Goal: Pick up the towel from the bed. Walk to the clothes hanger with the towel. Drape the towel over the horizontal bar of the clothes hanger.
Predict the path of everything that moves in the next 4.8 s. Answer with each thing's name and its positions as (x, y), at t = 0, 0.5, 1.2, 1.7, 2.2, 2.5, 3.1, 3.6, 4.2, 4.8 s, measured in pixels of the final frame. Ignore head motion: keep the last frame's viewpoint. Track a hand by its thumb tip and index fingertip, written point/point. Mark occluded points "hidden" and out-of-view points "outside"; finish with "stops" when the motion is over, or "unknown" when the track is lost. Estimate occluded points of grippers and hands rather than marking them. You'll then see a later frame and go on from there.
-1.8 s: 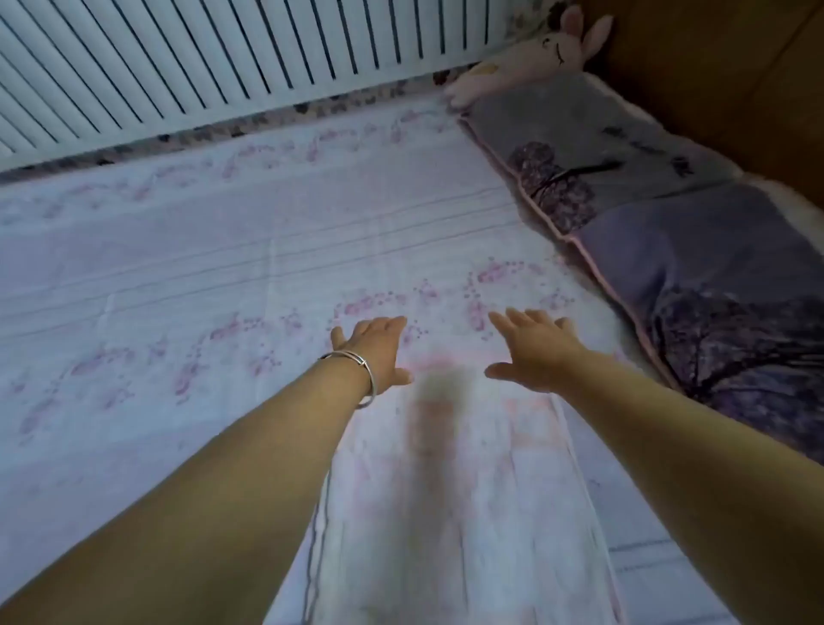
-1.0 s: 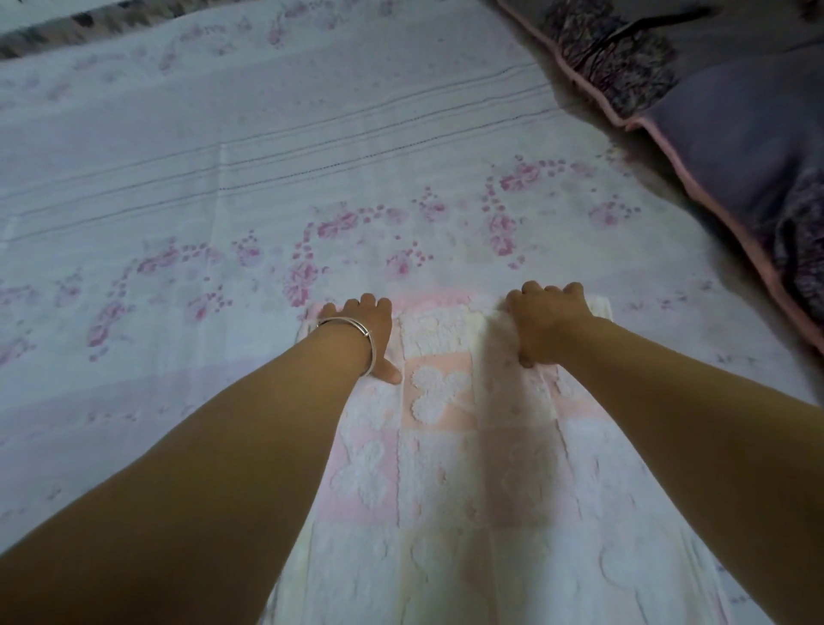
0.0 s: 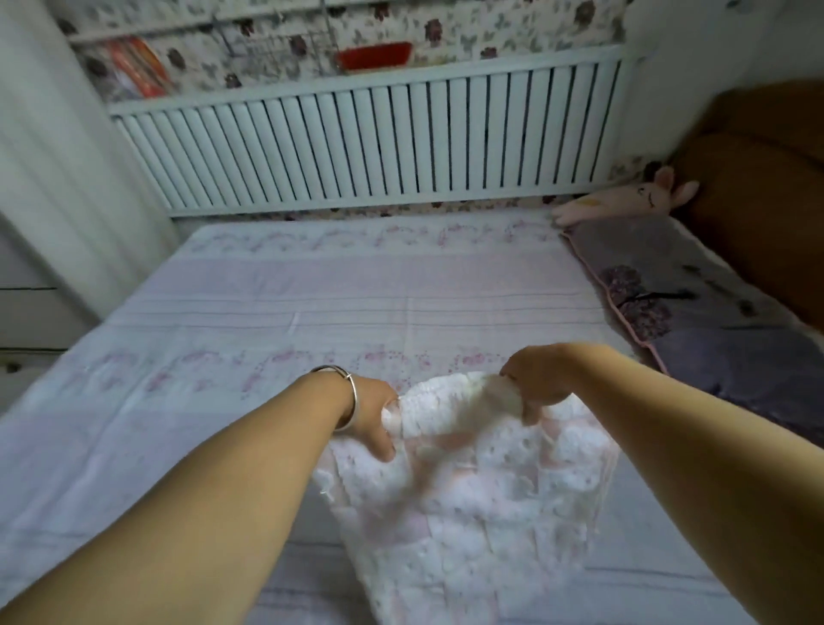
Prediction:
pink and white checkered towel: (466, 496) outside hidden outside outside outside outside outside outside outside
left hand: (390, 464)/(392, 439) outside unknown
right hand: (528, 421)/(512, 393) (152, 416)/(150, 362) unknown

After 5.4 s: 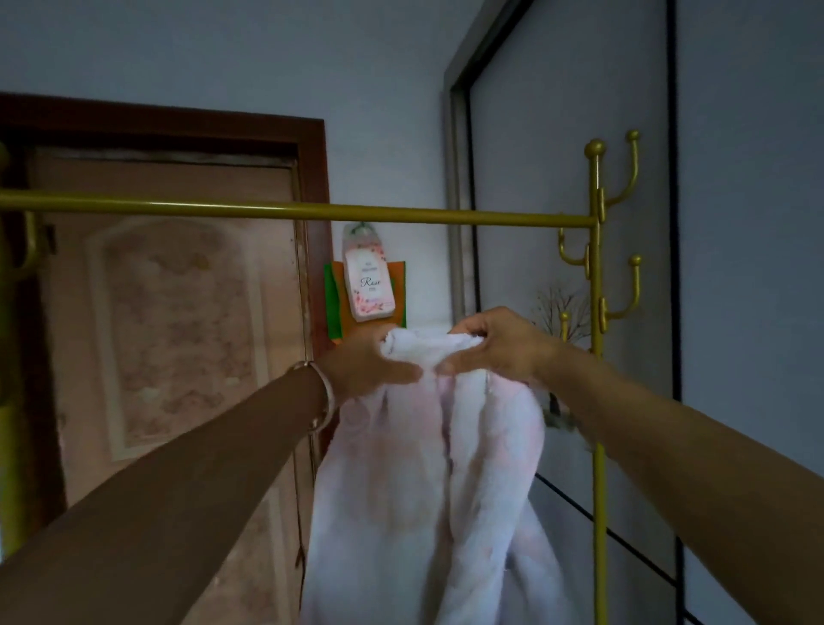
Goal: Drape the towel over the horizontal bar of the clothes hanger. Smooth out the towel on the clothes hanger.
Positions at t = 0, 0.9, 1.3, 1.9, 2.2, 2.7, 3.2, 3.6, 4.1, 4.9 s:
pink and white checkered towel: (431, 487) (437, 412) (445, 380) (455, 341) (416, 328) (382, 284) (384, 314) (393, 317) (417, 314) (422, 328)
left hand: (416, 373)/(418, 347) (325, 286)/(331, 279) (317, 228)/(327, 223) (335, 280)/(334, 199) (297, 223)/(313, 185) (283, 154)/(299, 132) (313, 200)/(324, 195) (335, 233)/(389, 189) (349, 217)/(372, 191) (397, 312)/(431, 240)
right hand: (441, 373)/(444, 356) (510, 318)/(501, 312) (514, 257)/(500, 252) (543, 216)/(529, 212) (482, 257)/(497, 203) (419, 194)/(434, 200) (445, 195)/(453, 208) (485, 225)/(481, 197) (472, 199)/(466, 183) (445, 208)/(439, 205)

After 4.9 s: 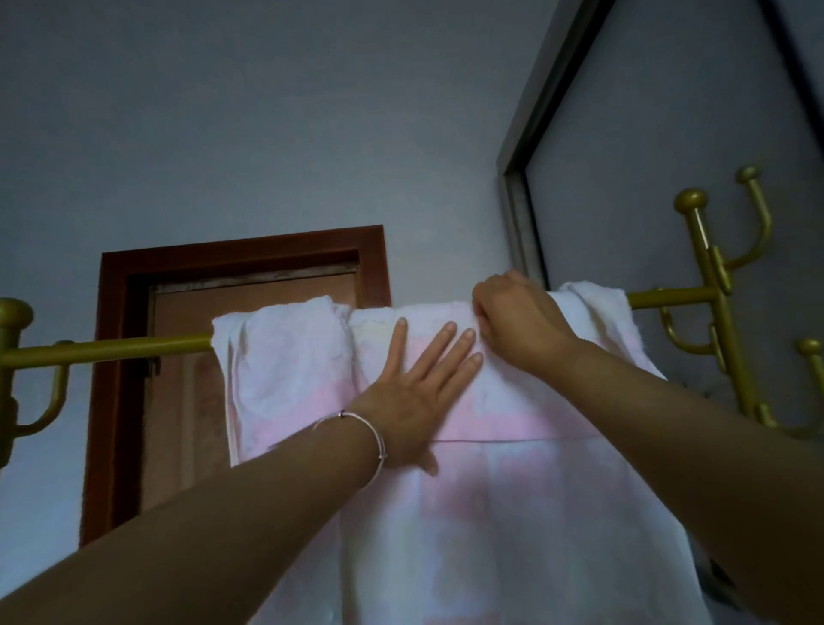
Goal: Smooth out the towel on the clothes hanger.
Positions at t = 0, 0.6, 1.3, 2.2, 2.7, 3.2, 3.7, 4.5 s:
pink and white checkered towel: (470, 477) (463, 448) (417, 451) (395, 440) (386, 446) (423, 453) (504, 441) (544, 432)
left hand: (435, 450)/(471, 349) (354, 246)/(362, 254) (358, 375)/(380, 280) (349, 276)/(342, 267) (322, 340)/(316, 279) (341, 313)/(346, 319) (537, 316)/(538, 292) (605, 286)/(589, 291)
right hand: (485, 304)/(478, 301) (514, 268)/(509, 267) (393, 275)/(405, 269) (370, 277)/(390, 278) (380, 259)/(377, 276) (396, 291)/(423, 310) (595, 324)/(619, 289) (648, 268)/(646, 274)

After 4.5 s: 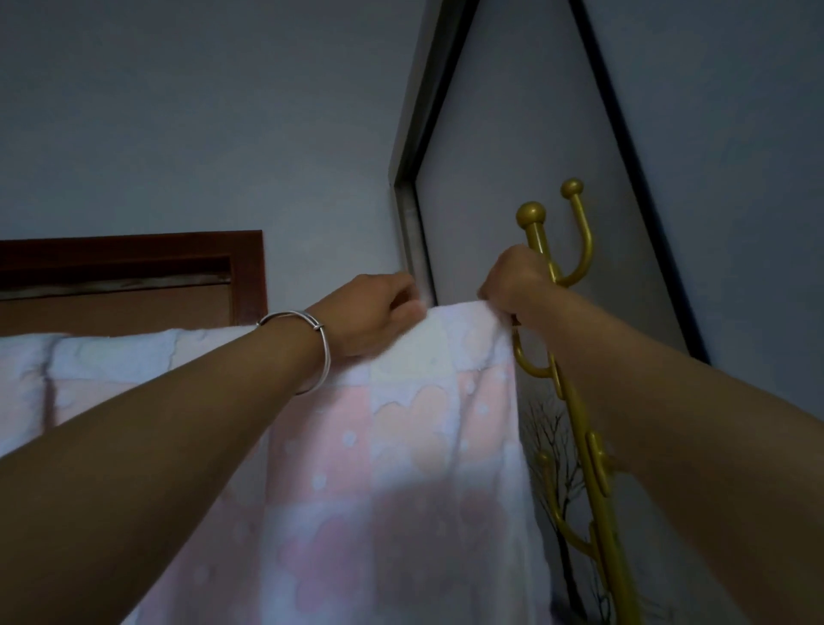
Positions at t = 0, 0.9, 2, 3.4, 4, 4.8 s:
pink and white checkered towel: (360, 483) (367, 494) (135, 610) outside outside (354, 510)
left hand: (426, 304)/(414, 308) (424, 328)/(402, 313) outside outside outside (432, 328)/(435, 309)
right hand: (487, 284)/(485, 291) (505, 295)/(497, 292) (93, 337)/(102, 333) (10, 332)/(55, 354) (53, 340)/(63, 341) (498, 337)/(518, 315)

